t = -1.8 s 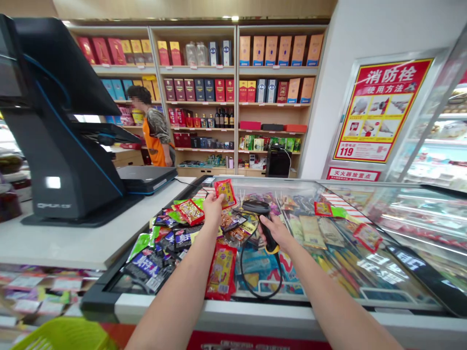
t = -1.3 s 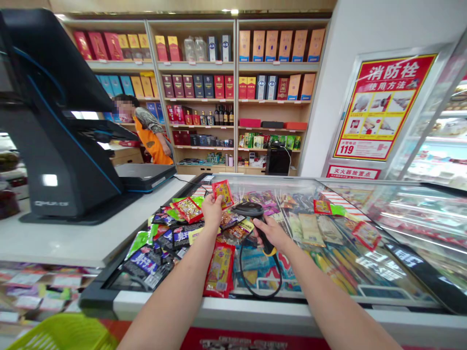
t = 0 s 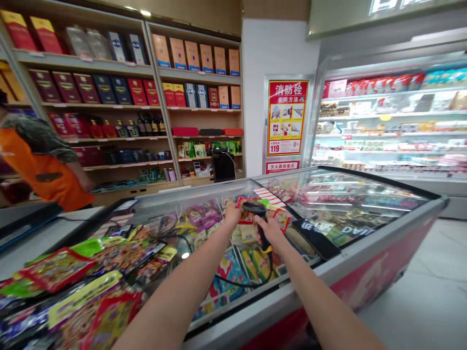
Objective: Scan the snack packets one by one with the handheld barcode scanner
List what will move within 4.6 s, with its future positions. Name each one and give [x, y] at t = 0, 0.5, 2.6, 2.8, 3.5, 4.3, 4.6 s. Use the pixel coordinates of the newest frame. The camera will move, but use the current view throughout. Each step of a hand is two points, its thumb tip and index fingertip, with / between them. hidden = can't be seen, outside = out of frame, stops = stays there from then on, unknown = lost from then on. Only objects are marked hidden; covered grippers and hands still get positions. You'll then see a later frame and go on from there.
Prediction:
black and yellow barcode scanner: [258, 218] [272, 218] [202, 227] [201, 229] [200, 228] [215, 236] [221, 231]
small red snack packet: [242, 204] [255, 203] [263, 223] stops
small red snack packet: hidden hidden hidden [165, 217] [165, 218] [179, 218] [188, 216]
left hand: [245, 207]/[245, 208] [260, 211]/[257, 208] unknown
right hand: [252, 216]/[257, 221] [267, 215]/[269, 223] [193, 230]/[204, 233] [193, 232]/[203, 234] [192, 231]/[203, 233] [207, 234]/[214, 242] [213, 231]/[220, 237]

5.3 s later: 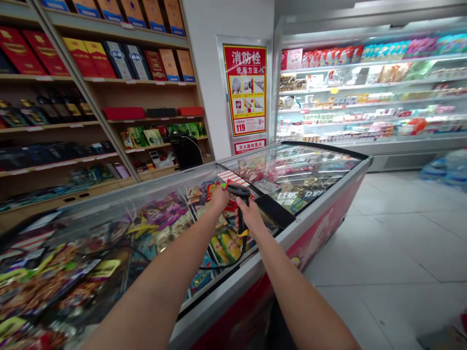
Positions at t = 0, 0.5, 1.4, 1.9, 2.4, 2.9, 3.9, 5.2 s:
black and yellow barcode scanner: [241, 201] [222, 206] [152, 236] [155, 234] [152, 234] [143, 246] [191, 217] [165, 226]
small red snack packet: outside outside outside outside outside [89, 236] [160, 206] [221, 203]
right hand: [234, 197]/[238, 205] [215, 203]/[221, 210] [138, 239]/[154, 240] [139, 239]/[155, 239] [137, 238]/[153, 240] [128, 252]/[145, 252] [181, 218]/[191, 222] [153, 226]/[165, 231]

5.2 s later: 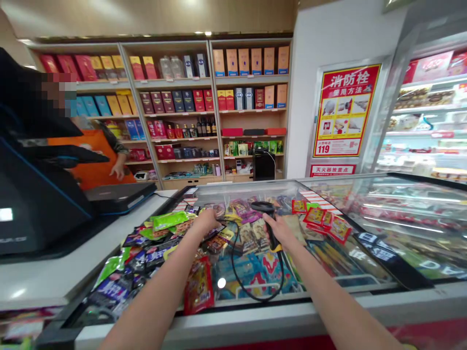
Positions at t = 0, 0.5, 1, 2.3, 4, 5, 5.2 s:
black and yellow barcode scanner: [267, 217] [249, 222] [253, 218] [254, 216] [320, 218] [253, 219] [243, 223]
dark purple snack packet: [214, 230] [215, 232] [222, 231] [226, 214] [293, 207] [302, 217] [302, 217]
bright green snack packet: [169, 220] [169, 220] [169, 220] [169, 220] [169, 220] [169, 220] [179, 219]
left hand: [218, 227]/[217, 223] [217, 239]/[214, 229] [221, 228]/[220, 225] [218, 212]/[219, 210] [285, 205]/[283, 205] [198, 212]/[191, 208] [182, 223]/[169, 218]
right hand: [261, 213]/[265, 221] [241, 219]/[247, 226] [245, 217]/[250, 223] [248, 215]/[252, 222] [314, 213]/[318, 225] [244, 216]/[250, 221] [236, 220]/[242, 225]

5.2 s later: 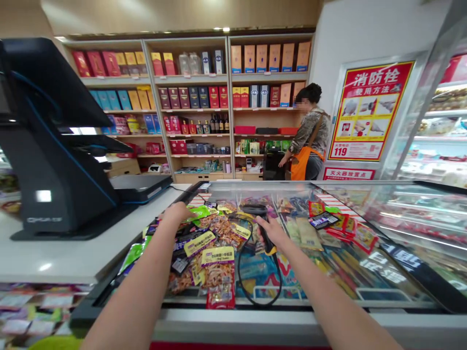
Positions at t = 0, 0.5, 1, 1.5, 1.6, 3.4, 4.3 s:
black and yellow barcode scanner: [260, 221] [268, 221] [265, 225] [260, 229] [260, 230] [348, 224] [286, 225]
bright green snack packet: [198, 211] [199, 199] [234, 203] [236, 204] [236, 205] [329, 209] [329, 209]
left hand: [198, 215]/[185, 210] [195, 204]/[191, 200] [231, 206]/[227, 206] [230, 207]/[227, 208] [230, 207]/[227, 208] [307, 206]/[303, 206] [215, 271]/[226, 252]
right hand: [254, 217]/[259, 223] [262, 217]/[266, 227] [260, 223]/[264, 228] [256, 229]/[260, 234] [256, 229]/[260, 235] [341, 218]/[344, 230] [279, 222]/[284, 229]

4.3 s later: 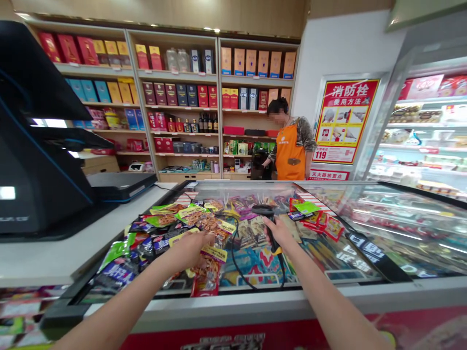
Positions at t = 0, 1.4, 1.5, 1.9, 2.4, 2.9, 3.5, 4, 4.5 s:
black and yellow barcode scanner: [268, 220] [259, 220] [259, 220] [258, 221] [274, 213] [333, 214] [331, 214] [275, 209] [250, 216]
clear snack packet with yellow label: [209, 262] [228, 202] [228, 203] [229, 204] [246, 199] [308, 198] [315, 208] stops
left hand: [200, 266]/[212, 248] [222, 201]/[222, 200] [222, 201]/[222, 200] [223, 202]/[222, 201] [241, 199]/[241, 198] [297, 197]/[296, 195] [295, 201]/[291, 195] [232, 198]/[227, 195] [200, 214]/[188, 208]
right hand: [261, 217]/[266, 223] [253, 218]/[259, 225] [253, 219]/[258, 226] [252, 220]/[258, 228] [268, 210]/[273, 216] [328, 206]/[328, 217] [326, 207]/[327, 217] [269, 205]/[273, 213] [244, 212]/[248, 218]

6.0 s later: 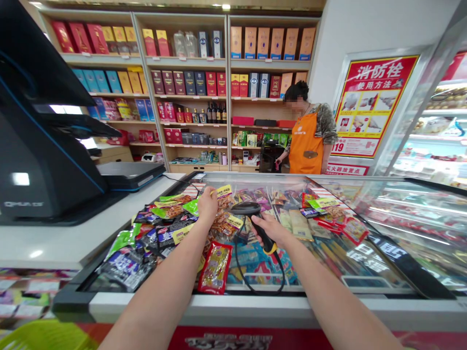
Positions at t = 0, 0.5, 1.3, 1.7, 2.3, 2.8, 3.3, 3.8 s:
black and yellow barcode scanner: [253, 219] [256, 217] [288, 206] [331, 205] [346, 215] [275, 207] [258, 212] [260, 213]
clear snack packet with yellow label: [223, 198] [224, 198] [260, 188] [283, 194] [332, 205] stops
left hand: [214, 193]/[216, 192] [214, 194]/[216, 193] [245, 185]/[248, 184] unknown
right hand: [249, 217]/[254, 222] [249, 214]/[255, 222] [281, 201]/[285, 209] [327, 200]/[328, 210] [340, 207]/[341, 218] [268, 202]/[272, 210] [253, 209]/[256, 217] [253, 210]/[257, 218]

